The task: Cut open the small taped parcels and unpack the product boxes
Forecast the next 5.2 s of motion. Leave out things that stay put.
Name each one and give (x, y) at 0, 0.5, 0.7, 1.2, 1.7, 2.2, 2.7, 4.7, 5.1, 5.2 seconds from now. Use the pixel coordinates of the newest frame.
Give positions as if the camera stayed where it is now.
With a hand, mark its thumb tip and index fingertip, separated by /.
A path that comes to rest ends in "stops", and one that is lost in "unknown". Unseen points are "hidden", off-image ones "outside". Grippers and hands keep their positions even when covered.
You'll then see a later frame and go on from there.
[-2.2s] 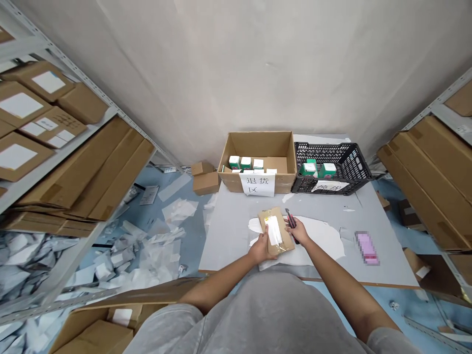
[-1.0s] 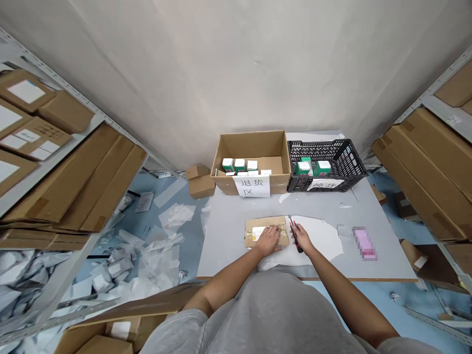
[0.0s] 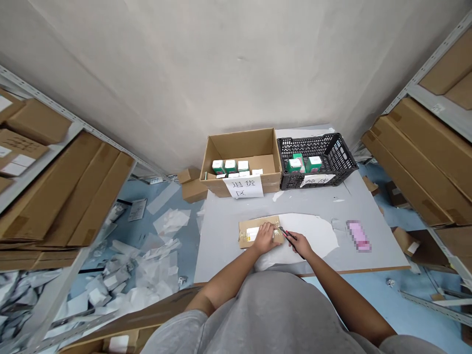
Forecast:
red and black utility knife: (289, 238) (289, 238) (294, 247) (291, 241) (287, 236) (287, 236) (288, 238) (274, 224) (271, 223) (269, 224)
left hand: (280, 244)/(278, 230) (279, 241)/(277, 229) (279, 242)/(276, 229) (277, 232)/(275, 229) (278, 231)/(275, 229) (277, 231)/(276, 230) (277, 232)/(276, 231) (250, 238)/(245, 233) (248, 235)/(240, 231) (248, 236)/(236, 235)
right hand: (287, 237)/(283, 236) (286, 236)/(284, 238) (287, 240)/(285, 241) (286, 235)/(284, 236) (284, 232)/(283, 235) (284, 233)/(284, 236) (282, 233)/(284, 238) (268, 228)/(268, 221) stops

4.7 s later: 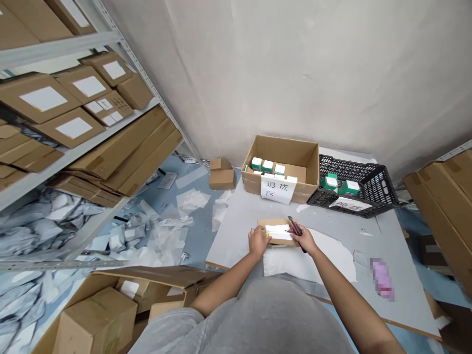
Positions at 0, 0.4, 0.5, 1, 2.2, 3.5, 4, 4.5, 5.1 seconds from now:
red and black utility knife: (296, 231) (293, 230) (290, 229) (290, 234) (290, 230) (298, 239) (307, 235) (299, 227) (294, 234)
left hand: (269, 237)/(265, 231) (267, 234)/(261, 227) (267, 234)/(255, 229) (267, 230)/(262, 221) (268, 227)/(264, 224) (268, 228)/(264, 226) (279, 229)/(282, 224) (279, 222)/(281, 211) (282, 238)/(284, 223)
right hand: (290, 233)/(290, 227) (291, 233)/(293, 232) (290, 231)/(291, 231) (291, 236)/(290, 235) (290, 231)/(288, 230) (306, 244)/(302, 245) (303, 240)/(306, 236) (297, 232)/(298, 228) (295, 236)/(294, 234)

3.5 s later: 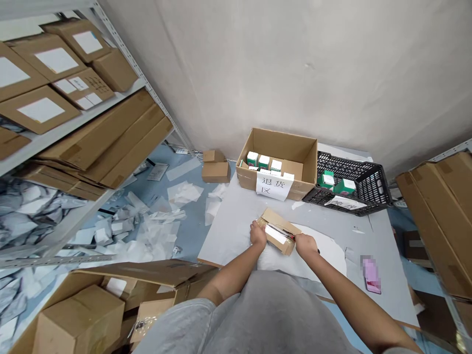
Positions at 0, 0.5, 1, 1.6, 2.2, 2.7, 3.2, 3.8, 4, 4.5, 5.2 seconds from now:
red and black utility knife: (293, 237) (302, 233) (295, 225) (289, 232) (286, 235) (306, 231) (300, 223) (298, 223) (301, 224) (303, 241) (298, 247)
left hand: (263, 225)/(259, 223) (274, 227)/(277, 222) (275, 220)/(277, 208) (277, 236)/(280, 221) (276, 237)/(279, 221) (276, 246)/(279, 227) (277, 245)/(279, 231) (279, 246)/(279, 234) (278, 246)/(279, 231) (285, 241)/(289, 224) (291, 237)/(293, 224)
right hand: (301, 243)/(297, 243) (298, 238)/(301, 234) (292, 230)/(293, 226) (290, 234)/(289, 232) (293, 241)/(288, 239) (301, 236)/(304, 232) (292, 232)/(299, 225) (290, 232)/(298, 225) (294, 229)/(300, 226) (294, 239)/(299, 237) (292, 244)/(298, 243)

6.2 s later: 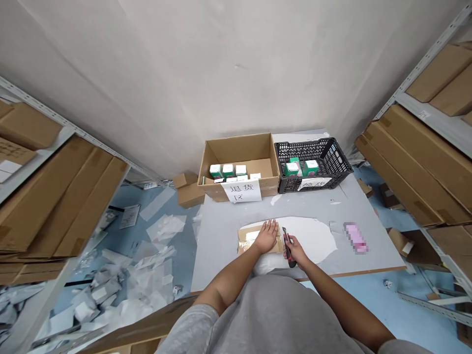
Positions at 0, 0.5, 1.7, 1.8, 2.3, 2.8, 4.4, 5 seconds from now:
red and black utility knife: (288, 247) (285, 251) (284, 248) (283, 248) (290, 245) (295, 239) (287, 226) (256, 238)
left hand: (275, 238)/(278, 224) (273, 233)/(276, 228) (267, 226)/(271, 222) (269, 227)/(272, 226) (272, 252)/(266, 224) (260, 246)/(262, 222) (251, 233)/(247, 228) (255, 239)/(246, 227)
right hand: (283, 238)/(286, 237) (281, 242)/(284, 239) (279, 239)/(283, 237) (279, 239)/(283, 238) (284, 236)/(288, 235) (287, 235)/(290, 232) (279, 223)/(284, 224) (258, 240)/(254, 238)

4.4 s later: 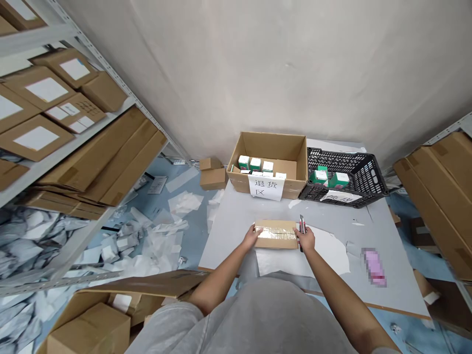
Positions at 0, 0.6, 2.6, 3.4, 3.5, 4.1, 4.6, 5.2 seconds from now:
red and black utility knife: (302, 232) (268, 235) (313, 231) (300, 234) (299, 234) (302, 248) (296, 249) (297, 249)
left hand: (265, 229)/(260, 223) (266, 236)/(260, 222) (262, 234)/(253, 219) (285, 231)/(288, 220) (285, 230)/(288, 220) (291, 232)/(292, 218) stops
right hand: (293, 227)/(298, 229) (270, 237)/(266, 234) (311, 235)/(312, 231) (290, 237)/(295, 236) (290, 237)/(295, 236) (299, 237)/(299, 240) (294, 235)/(294, 241) (295, 235)/(297, 242)

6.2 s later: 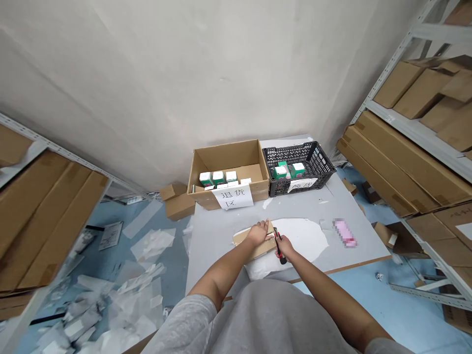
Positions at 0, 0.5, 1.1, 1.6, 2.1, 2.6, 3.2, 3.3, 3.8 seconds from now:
red and black utility knife: (279, 246) (275, 244) (275, 249) (272, 249) (274, 246) (284, 235) stops
left hand: (273, 235)/(269, 220) (270, 231)/(268, 220) (271, 230)/(268, 220) (271, 230)/(268, 220) (272, 232)/(268, 221) (278, 249)/(274, 226) (272, 256)/(274, 229) (276, 254)/(274, 230) (280, 254)/(274, 237)

